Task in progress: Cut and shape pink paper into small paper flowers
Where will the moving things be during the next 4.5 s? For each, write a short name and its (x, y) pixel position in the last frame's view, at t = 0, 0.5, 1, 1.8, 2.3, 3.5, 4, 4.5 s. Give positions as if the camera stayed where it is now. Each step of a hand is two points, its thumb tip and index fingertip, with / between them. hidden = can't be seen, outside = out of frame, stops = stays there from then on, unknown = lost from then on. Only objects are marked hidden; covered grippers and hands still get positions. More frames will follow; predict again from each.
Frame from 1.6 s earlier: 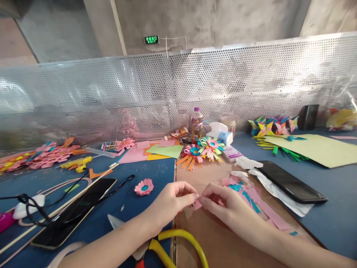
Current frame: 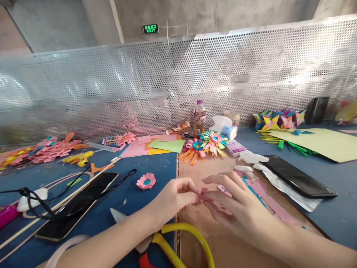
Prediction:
small pink paper piece: (202, 194) (200, 188) (204, 191) (201, 186) (202, 185) (166, 173) (165, 178) (165, 178)
left hand: (202, 197)/(200, 201) (200, 194)/(198, 197) (205, 197)/(204, 201) (202, 193)/(201, 199) (203, 191)/(203, 196) (166, 178)/(167, 175) (165, 182)/(169, 180) (168, 183)/(168, 173)
right hand: (212, 201)/(203, 198) (210, 193)/(204, 194) (207, 190)/(205, 188) (204, 187)/(199, 189) (201, 187)/(200, 190) (166, 175)/(166, 173) (169, 177)/(167, 178) (171, 177)/(167, 178)

